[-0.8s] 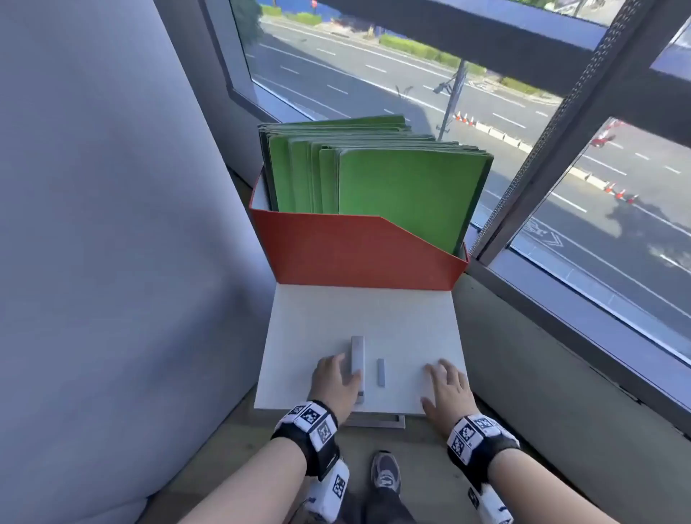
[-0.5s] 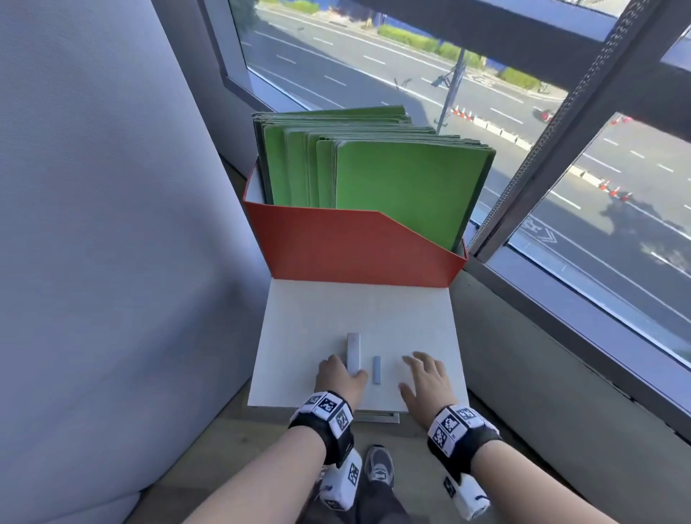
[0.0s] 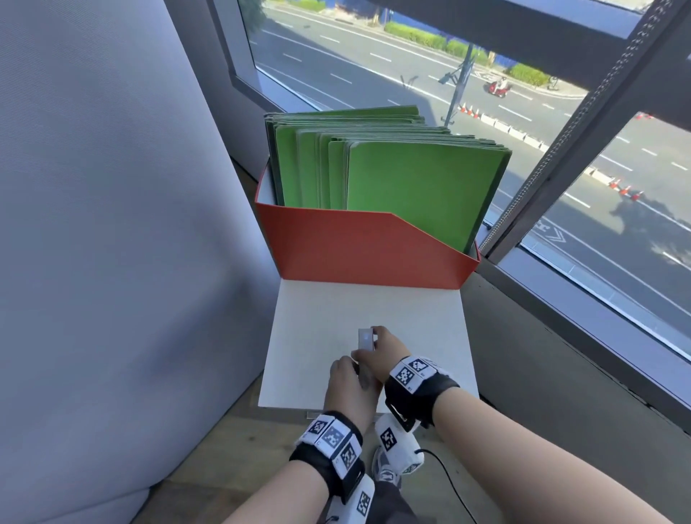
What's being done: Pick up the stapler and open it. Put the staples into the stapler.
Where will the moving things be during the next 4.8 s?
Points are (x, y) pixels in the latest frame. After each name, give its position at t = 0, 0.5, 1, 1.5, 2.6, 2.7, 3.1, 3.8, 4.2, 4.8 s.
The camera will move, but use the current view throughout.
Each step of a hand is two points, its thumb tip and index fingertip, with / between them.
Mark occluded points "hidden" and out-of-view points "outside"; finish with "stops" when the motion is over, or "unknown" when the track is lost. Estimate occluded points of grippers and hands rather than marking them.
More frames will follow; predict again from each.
light grey stapler: (366, 354) (354, 365) (355, 357) (356, 366) (359, 352) (360, 353) (355, 344) (347, 344) (354, 340) (359, 333)
strip of silver staples: (387, 372) (387, 372) (387, 372) (387, 372) (387, 372) (387, 372) (387, 372) (392, 375) (377, 334) hidden
left hand: (369, 365)/(363, 371) (342, 336)/(368, 341) (342, 334)/(347, 315) (348, 341)/(363, 330) (348, 344)/(366, 338) (354, 344)/(371, 343) (354, 347)/(360, 337) (346, 346)/(349, 330) (352, 343)/(355, 327) (357, 337)/(362, 322)
right hand: (355, 352)/(371, 330) (357, 347)/(357, 351) (347, 367)/(358, 314) (362, 348)/(364, 350) (359, 280)/(370, 296) (358, 278)/(367, 294) (386, 325)/(386, 314) (393, 373)/(392, 362) (376, 336)/(374, 320) (364, 337)/(357, 325)

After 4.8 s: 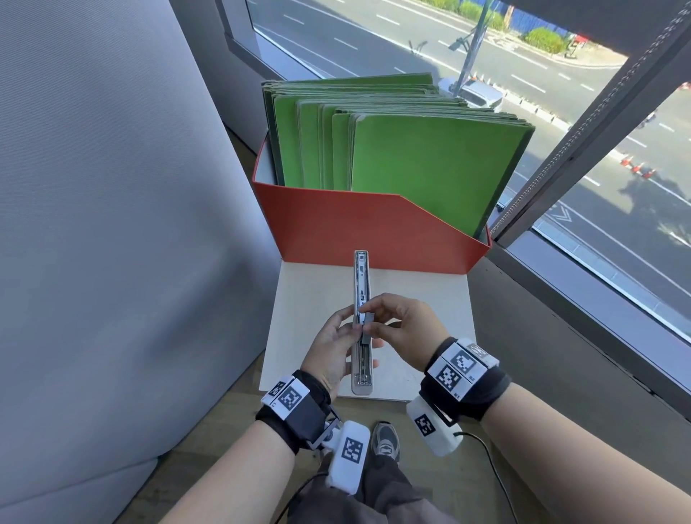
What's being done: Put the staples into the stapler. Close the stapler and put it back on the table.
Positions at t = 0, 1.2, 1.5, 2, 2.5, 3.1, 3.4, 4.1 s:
light grey stapler: (362, 322) (361, 316) (359, 318) (365, 333) (364, 341) (358, 339) (366, 338) (356, 325)
left hand: (359, 326)/(365, 310) (358, 316)/(364, 301) (356, 321)/(363, 303) (360, 332)/(369, 317) (347, 310)/(373, 326) (365, 314)/(362, 299) (374, 319)/(368, 297) (359, 322)/(355, 300)
right hand: (367, 326)/(360, 314) (367, 354)/(362, 345) (379, 301)/(371, 296) (372, 267)/(370, 272) (367, 297)/(362, 282) (368, 362)/(373, 345) (368, 357)/(366, 346) (356, 338)/(355, 333)

